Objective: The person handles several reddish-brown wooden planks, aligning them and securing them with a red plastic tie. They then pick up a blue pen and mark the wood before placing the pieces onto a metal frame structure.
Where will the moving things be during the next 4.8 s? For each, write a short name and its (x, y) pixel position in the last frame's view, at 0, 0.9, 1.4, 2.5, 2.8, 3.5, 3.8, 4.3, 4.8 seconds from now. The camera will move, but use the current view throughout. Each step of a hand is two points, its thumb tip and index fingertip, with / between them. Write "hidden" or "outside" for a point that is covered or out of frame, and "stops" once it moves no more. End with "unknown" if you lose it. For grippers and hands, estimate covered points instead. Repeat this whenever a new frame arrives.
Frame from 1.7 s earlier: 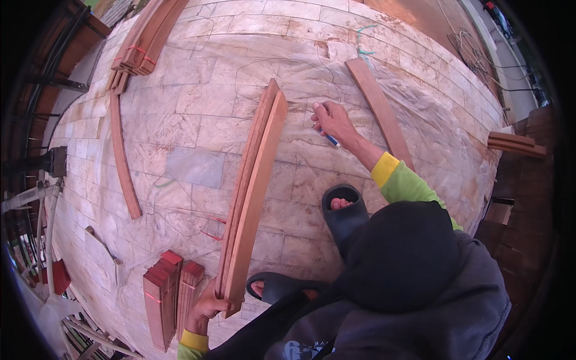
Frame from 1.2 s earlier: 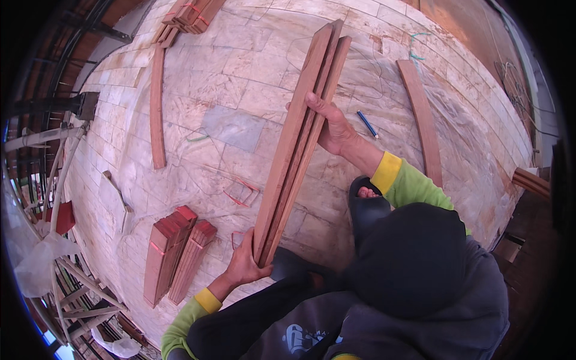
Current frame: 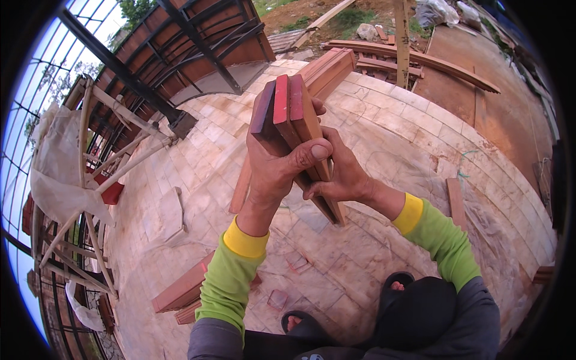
bundle of three wooden planks: (306, 157) (314, 164) (308, 179) (300, 178) (292, 166) (310, 165) (309, 167) (314, 170) (326, 185)
single reddish-brown wooden plank: (457, 207) (457, 207) (461, 243) (368, 186) (331, 152) (322, 163) (325, 166) (330, 169) (338, 194)
left hand: (333, 151)/(296, 86) (305, 102)/(296, 67) (237, 101)/(247, 82) (252, 91)/(258, 87) (305, 137)/(291, 101) (328, 141)/(307, 102) (321, 144)/(300, 100) (326, 145)/(308, 105) (342, 149)/(337, 128)
right hand: (301, 197)/(313, 126) (311, 184)/(319, 126) (456, 217)/(471, 212) (374, 135)/(368, 106) (334, 178)/(338, 131) (329, 187)/(326, 140) (328, 188)/(326, 143) (329, 192)/(330, 143) (337, 198)/(332, 143)

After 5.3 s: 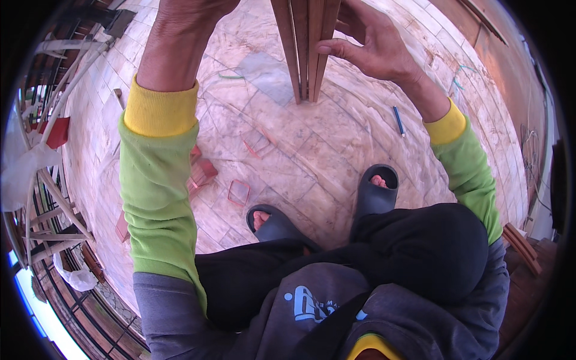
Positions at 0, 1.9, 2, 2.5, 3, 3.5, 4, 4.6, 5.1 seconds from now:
bundle of three wooden planks: (299, 22) (262, 8) (253, 3) (254, 21) (240, 19) (244, 46) (240, 49) (245, 53) (241, 50)
single reddish-brown wooden plank: (327, 27) (353, 3) (395, 26) (527, 118) (496, 124) (526, 183) (491, 239) (494, 289) (488, 293)
right hand: (320, 49)/outside (331, 74)/(342, 29) (364, 63)/(383, 25) (458, 102)/(469, 107) (435, 115)/(445, 121) (454, 142)/(466, 146) (488, 230)/(493, 243) (492, 290)/(490, 293) (484, 292)/(479, 293)

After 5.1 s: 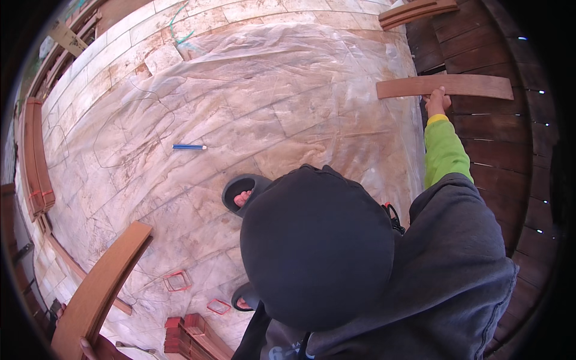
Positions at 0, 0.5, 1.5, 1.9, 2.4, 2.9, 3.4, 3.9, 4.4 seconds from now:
bundle of three wooden planks: (99, 288) (83, 335) (94, 191) (84, 214) (88, 310) (92, 323) (114, 281) (113, 282) (87, 273)
single reddish-brown wooden plank: (445, 85) (432, 326) stops
left hand: (75, 337)/(58, 313) (92, 339)/(67, 325) (112, 270)/(56, 237) (112, 306)/(55, 275) unknown
right hand: (440, 84)/(439, 88) (302, 79)/(298, 68) (158, 250)/(148, 241) (169, 250)/(145, 239) (159, 267)/(122, 248) (162, 270)/(122, 251) (155, 267)/(118, 246) (157, 265)/(121, 241) (158, 268)/(121, 241)

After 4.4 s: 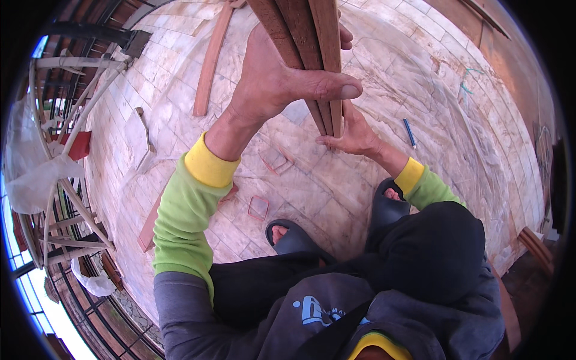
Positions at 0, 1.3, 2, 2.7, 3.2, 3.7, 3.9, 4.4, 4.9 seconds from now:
bundle of three wooden planks: (317, 61) (301, 64) (297, 68) (289, 74) (289, 72) (285, 76) (234, 106) (199, 166) (249, 157)
blue pen: (409, 133) (409, 133) (409, 133) (409, 133) (410, 133) (412, 128) (411, 130) (397, 128) (342, 172)
left hand: (346, 93)/(330, 10) (347, 120)/(338, 69) (334, 112)/(328, 64) (324, 115)/(321, 68) (318, 107)/(313, 60) (318, 95)/(305, 64) (243, 88)/(237, 72) (191, 156)/(201, 140) (245, 141)/(253, 139)
right hand: (318, 142)/(327, 94) (321, 143)/(326, 101) (335, 154)/(339, 120) (368, 139)/(371, 130) (407, 142)/(413, 137) (409, 133)/(411, 131) (409, 136)/(408, 130) (406, 134)/(398, 127) (352, 176)/(345, 172)

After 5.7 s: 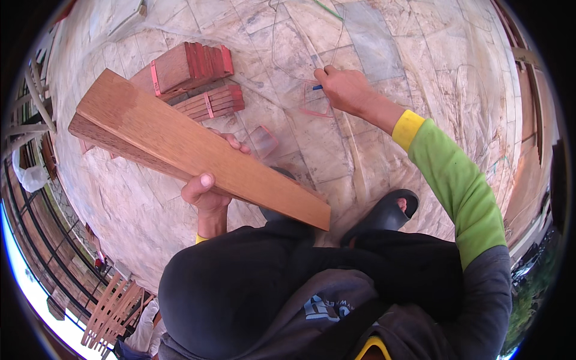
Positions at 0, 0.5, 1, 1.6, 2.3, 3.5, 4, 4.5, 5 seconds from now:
bundle of three wooden planks: (203, 157) (197, 164) (217, 140) hidden (132, 305) outside outside hidden hidden
blue pen: (319, 87) (241, 139) (306, 104) (485, 212) (470, 249) hidden hidden hidden hidden
red plastic tie loop: (315, 101) (247, 145) (301, 121) (457, 211) (456, 225) outside hidden hidden hidden
red plastic tie loop: (262, 141) (252, 151) (303, 127) (453, 228) (453, 235) outside hidden hidden hidden
left hand: (204, 176)/(220, 130) (204, 184)/(218, 140) (228, 169)/(241, 123) unknown
right hand: (328, 90)/(326, 79) (258, 137)/(254, 127) (310, 113)/(309, 102) (452, 224)/(460, 206) (441, 251)/(454, 237) (443, 357)/(452, 345) unknown

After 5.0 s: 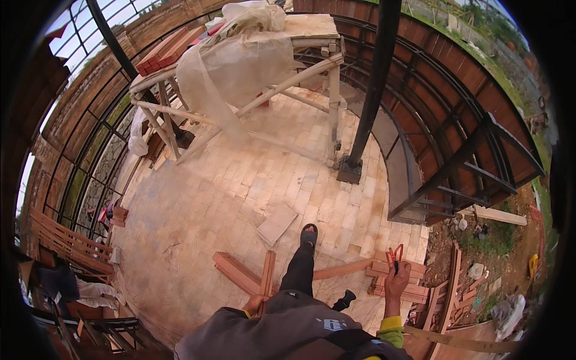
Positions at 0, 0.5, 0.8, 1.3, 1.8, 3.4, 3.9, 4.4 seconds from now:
bundle of three wooden planks: (265, 288) (262, 202) (265, 193) (266, 193) (270, 179) (226, 187) (242, 197) (233, 190)
blue pen: (397, 266) (342, 87) (320, 25) (301, 13) (309, 18) hidden hidden hidden
red plastic tie loop: (394, 256) (331, 86) (315, 35) (297, 27) (303, 30) stops
red plastic tie loop: (393, 260) (333, 99) (317, 44) (297, 32) (305, 36) (305, 26) stops
left hand: (270, 299)/(273, 300) (268, 207)/(268, 207) (272, 200)/(271, 201) (277, 203)/(279, 203) (284, 185)/(285, 186) (210, 192)/(205, 191) (217, 223)/(221, 209) (208, 212)/(208, 195)
right hand: (393, 265)/(396, 261) (339, 92)/(343, 90) (322, 36)/(324, 39) (299, 23)/(303, 28) (309, 25)/(314, 29) (285, 147)/(257, 141) (299, 156)/(282, 160) (299, 155)/(276, 150)

